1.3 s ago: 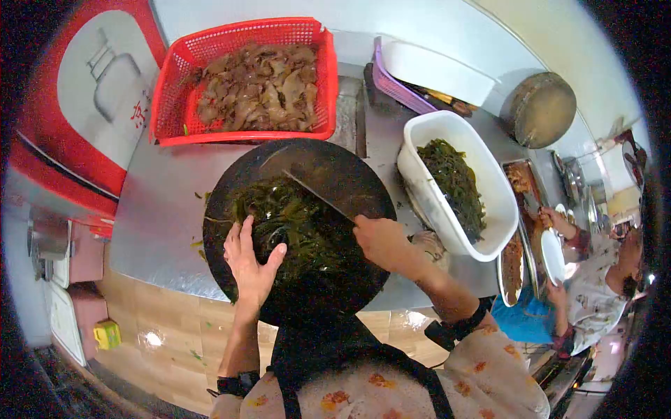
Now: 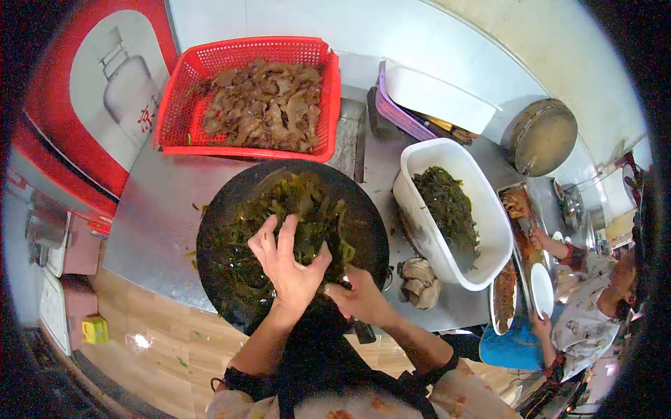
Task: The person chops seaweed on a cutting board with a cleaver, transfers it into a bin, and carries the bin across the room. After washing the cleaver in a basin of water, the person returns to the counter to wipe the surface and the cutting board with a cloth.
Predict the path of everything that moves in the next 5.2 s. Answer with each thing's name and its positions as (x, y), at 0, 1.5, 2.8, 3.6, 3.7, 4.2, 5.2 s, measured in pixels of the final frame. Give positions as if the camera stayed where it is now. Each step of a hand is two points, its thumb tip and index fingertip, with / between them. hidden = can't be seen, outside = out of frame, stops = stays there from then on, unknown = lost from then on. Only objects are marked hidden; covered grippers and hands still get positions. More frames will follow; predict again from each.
steel cleaver with dark handle: (338, 281) (362, 268) (481, 218) (488, 215) (493, 210) (476, 197) (486, 192)
chopped green seaweed: (296, 222) (327, 205) (450, 215) stops
left hand: (319, 247)/(296, 218) (343, 223)/(319, 199) (419, 216)/(417, 216) (480, 196)/(470, 198) (469, 184)/(458, 187) (393, 248)/(396, 236) (285, 236)/(283, 228)
right hand: (326, 288)/(326, 283) (349, 276)/(354, 278) (504, 252)/(504, 250) (496, 242)/(494, 245) (493, 241)/(493, 244) (483, 230)/(481, 233) (496, 222)/(493, 223)

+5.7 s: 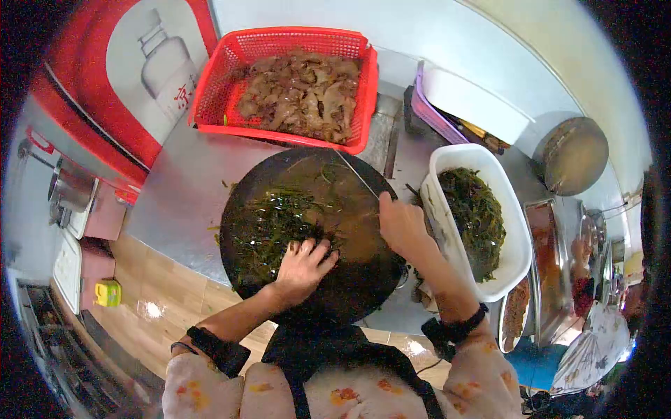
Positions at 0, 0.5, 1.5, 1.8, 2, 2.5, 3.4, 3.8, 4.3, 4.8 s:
steel cleaver with dark handle: (360, 178) (291, 224) (296, 258) (378, 240) (358, 257) (268, 239) (517, 214) (518, 214) (512, 230) (524, 252)
chopped green seaweed: (474, 221) (474, 221) (474, 221) (474, 221) (474, 221) (474, 221) (489, 219) (466, 211) stops
left hand: (324, 272)/(334, 255) (220, 249)/(224, 238) (255, 255)/(251, 241) (246, 261)/(240, 244) (272, 266)/(253, 240) (290, 261)/(267, 231) (503, 221)/(504, 192) (483, 203)/(476, 199) (532, 250)/(538, 230) (516, 218)/(516, 201)
right hand: (384, 214)/(388, 208) (341, 245)/(339, 238) (343, 285)/(343, 277) (386, 274)/(393, 274) (367, 292)/(373, 289) (282, 285)/(284, 275) (511, 249)/(513, 240) (520, 247)/(522, 249) (521, 245)/(510, 250) (526, 270)/(517, 272)

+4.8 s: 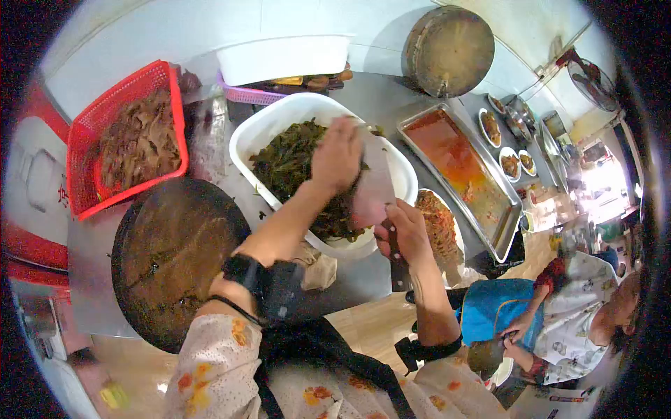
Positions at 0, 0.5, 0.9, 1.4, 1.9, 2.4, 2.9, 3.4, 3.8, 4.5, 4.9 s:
steel cleaver with dark handle: (373, 184) (371, 169) (379, 162) (319, 169) (216, 237) (175, 255) (208, 206) (186, 222) (192, 232) stops
left hand: (359, 147)/(353, 127) (342, 148)/(336, 127) (342, 162)/(341, 136) (188, 225)/(186, 210) (108, 304)/(110, 295) (88, 318)/(92, 310) (85, 281)/(88, 278) (124, 221)/(129, 215) (108, 281)/(108, 273) (104, 351)/(109, 350) (122, 349)/(133, 354)
right hand: (390, 204)/(380, 212) (389, 198)/(380, 208) (398, 192)/(388, 200) (313, 246)/(317, 237) (210, 280)/(209, 275) (156, 285)/(153, 280) (186, 269)/(188, 258) (121, 257)/(129, 251) (95, 237)/(98, 229) (91, 288)/(94, 280) (111, 312)/(107, 304)

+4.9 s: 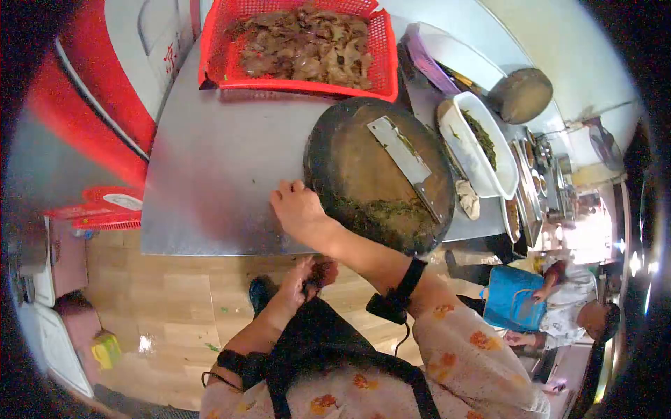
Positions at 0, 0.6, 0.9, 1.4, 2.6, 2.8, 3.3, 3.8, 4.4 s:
steel cleaver with dark handle: (401, 152) (401, 152) (401, 152) (390, 148) (423, 174) (397, 156) (442, 238) (425, 246) (369, 210)
left hand: (314, 260)/(329, 265) (309, 248)/(318, 258) (311, 251)/(321, 255) (376, 178)/(381, 187) (363, 169)/(362, 162) (351, 167)/(354, 159) (350, 156)/(352, 154) (359, 178)/(357, 163) (372, 195)/(367, 168)
right hand: (287, 210)/(280, 199) (303, 234)/(305, 226) (338, 270)/(338, 264) (417, 183)/(422, 170) (436, 201)/(439, 199) (421, 193)/(424, 191) (446, 260)/(443, 267) (428, 272)/(425, 281) (378, 237)/(376, 252)

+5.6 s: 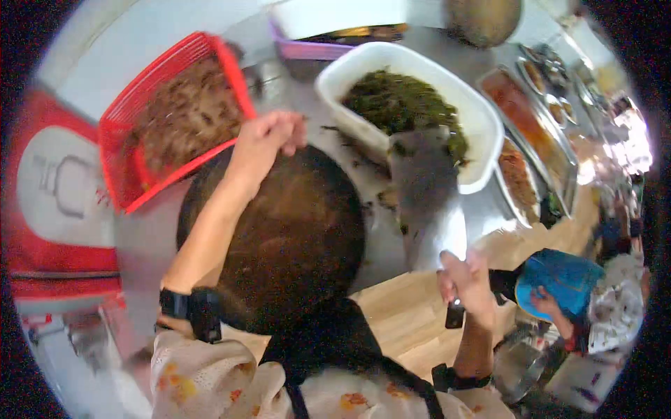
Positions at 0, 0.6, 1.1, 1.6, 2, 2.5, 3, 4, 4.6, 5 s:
steel cleaver with dark handle: (428, 201) (270, 226) (291, 215) (291, 215) (291, 215) (291, 215) (291, 215) (291, 215) hidden hidden
white plastic bin: (409, 117) (409, 117) (409, 113) (409, 115) (417, 115) (426, 87) (432, 85) (404, 97) (135, 288) (132, 365)
chopped green seaweed: (405, 113) (405, 113) (405, 113) (405, 113) (405, 113) (405, 113) (405, 113) (397, 101) (143, 294) (142, 366)
left hand: (296, 128)/(303, 125) (244, 273)/(240, 258) (272, 187)/(266, 181) (318, 126)/(317, 127) (335, 120)/(332, 104) (330, 112)/(329, 100) (381, 71)/(382, 68) (315, 59)/(308, 66) (110, 339)/(114, 347) (152, 404)/(156, 408)
right hand: (443, 252)/(442, 257) (301, 251)/(313, 245) (422, 164)/(425, 161) (441, 179)/(447, 174) (445, 185)/(449, 174) (468, 125)/(472, 121) (494, 131)/(495, 132) (494, 150)/(487, 146) (237, 154)/(239, 151) (130, 267)/(133, 264)

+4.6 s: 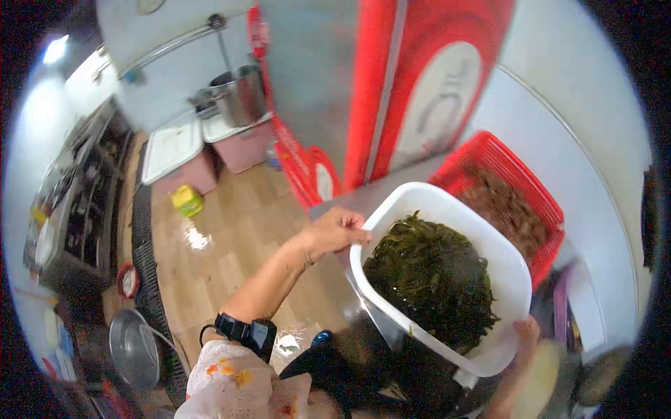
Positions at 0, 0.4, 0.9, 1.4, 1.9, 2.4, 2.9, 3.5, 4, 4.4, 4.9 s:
white plastic bin: (440, 277) (323, 251) (212, 263) (181, 181) (167, 149) (181, 130) (201, 142) (171, 141) hidden hidden hidden
chopped green seaweed: (430, 281) (325, 262) (222, 271) (187, 190) (170, 154) (182, 133) (201, 146) (172, 141) hidden hidden hidden
left hand: (372, 237)/(361, 240) (254, 260)/(248, 266) (174, 294)/(173, 298) (158, 220)/(158, 222) (150, 181)/(149, 184) (169, 154)/(169, 158) (156, 171)/(159, 174) (153, 292)/(153, 286) (192, 350)/(187, 345) outside outside
right hand: (520, 323)/(517, 318) (434, 251)/(432, 249) (300, 224)/(300, 224) (236, 163)/(237, 165) (206, 138)/(208, 140) (212, 121)/(215, 121) (224, 122)/(225, 125) (178, 166)/(182, 167) (98, 280)/(101, 278) (115, 300)/(115, 296) (131, 412)/(131, 410)

